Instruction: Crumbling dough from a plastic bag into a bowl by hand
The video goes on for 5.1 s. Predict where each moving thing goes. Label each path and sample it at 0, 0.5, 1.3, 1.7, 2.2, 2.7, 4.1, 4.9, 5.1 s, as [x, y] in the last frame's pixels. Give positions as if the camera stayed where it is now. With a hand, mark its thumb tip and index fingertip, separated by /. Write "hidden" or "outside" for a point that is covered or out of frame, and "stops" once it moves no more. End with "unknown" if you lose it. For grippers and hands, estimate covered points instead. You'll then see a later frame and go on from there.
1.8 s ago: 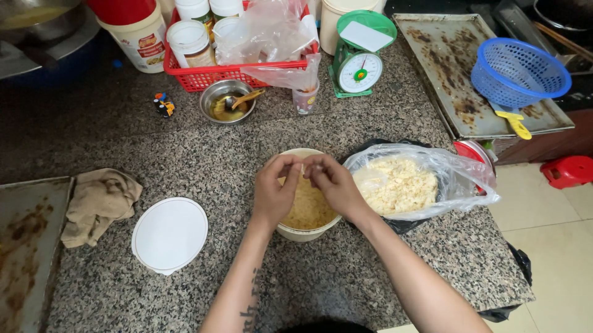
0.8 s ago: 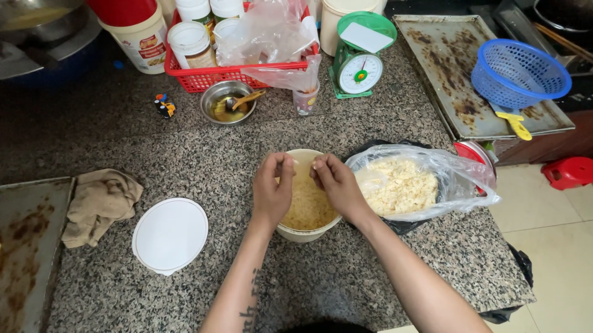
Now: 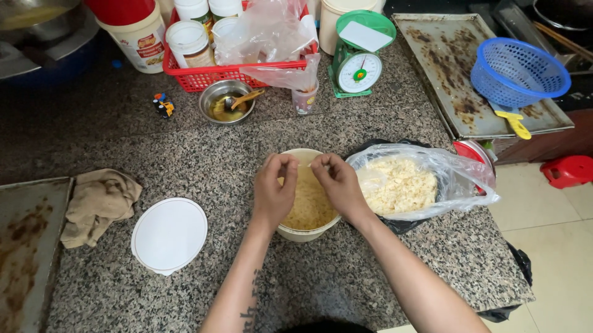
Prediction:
left hand: [294, 163]/[297, 165] [291, 163]/[296, 168] [295, 164]/[297, 166] [303, 166]/[304, 170] [299, 165]/[301, 168] [302, 167]/[302, 172] [302, 165]/[302, 169] [307, 170]/[306, 173] [298, 165]/[300, 170]
right hand: [312, 164]/[311, 166] [313, 169]/[314, 161] [315, 171]/[310, 151] [310, 172]/[303, 157] [307, 169]/[305, 170] [307, 170]/[306, 171] [307, 169]/[304, 166] [313, 164]/[308, 169] [315, 163]/[311, 167]

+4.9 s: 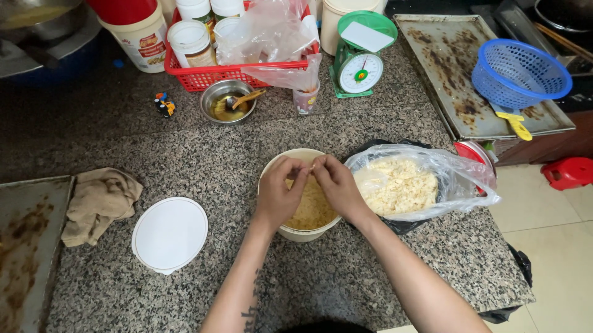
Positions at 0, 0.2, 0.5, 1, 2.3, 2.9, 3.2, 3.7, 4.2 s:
small piece of pale dough: [312, 166] [313, 164] [310, 169] [309, 169] [309, 171] [309, 168] [310, 168] [305, 169] [295, 165]
left hand: [308, 171]/[307, 173] [299, 166]/[301, 170] [304, 166]/[304, 172] [303, 167]/[305, 173] [307, 171]/[310, 170] [310, 170]/[311, 169] [306, 167]/[307, 168] [300, 167]/[302, 171] [285, 159]/[290, 163]
right hand: [314, 164]/[309, 169] [316, 163]/[312, 168] [313, 165]/[311, 171] [311, 167]/[310, 173] [306, 173]/[302, 150] [314, 170]/[308, 154] [316, 170]/[309, 154] [310, 168]/[303, 166] [304, 171]/[303, 173]

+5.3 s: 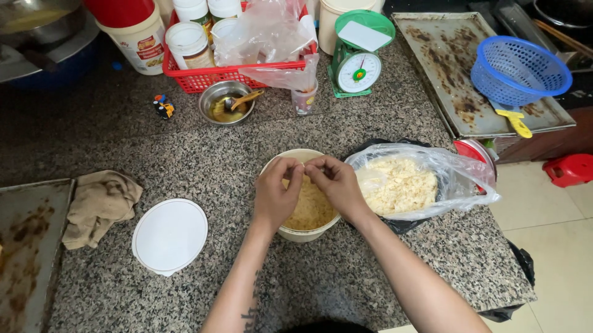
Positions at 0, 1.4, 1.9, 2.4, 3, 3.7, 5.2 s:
small piece of pale dough: [304, 166] [315, 164] [310, 170] [306, 168] [300, 167] [305, 165] [318, 177]
left hand: [301, 168]/[301, 171] [278, 159]/[283, 164] [298, 166]/[301, 164] [301, 166]/[306, 166] [284, 163]/[284, 149] [290, 167]/[290, 151] [321, 184]/[320, 168]
right hand: [303, 168]/[302, 166] [322, 157]/[318, 163] [318, 168]/[309, 164] [313, 169]/[310, 154] [314, 166]/[307, 159] [316, 161]/[312, 165] [339, 143]/[308, 152]

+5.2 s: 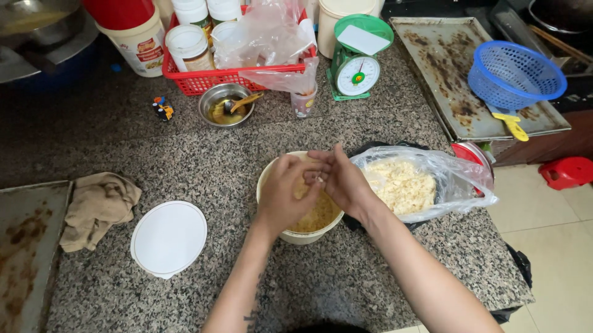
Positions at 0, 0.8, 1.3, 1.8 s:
small piece of pale dough: [318, 179] [306, 170] [311, 167] [304, 171]
left hand: [321, 185]/[320, 170] [299, 170]/[299, 175] [307, 175]/[302, 172] [303, 174]/[301, 177]
right hand: [338, 145]/[307, 153] [313, 168]/[310, 174] [318, 164]/[314, 167] [303, 174]/[304, 172]

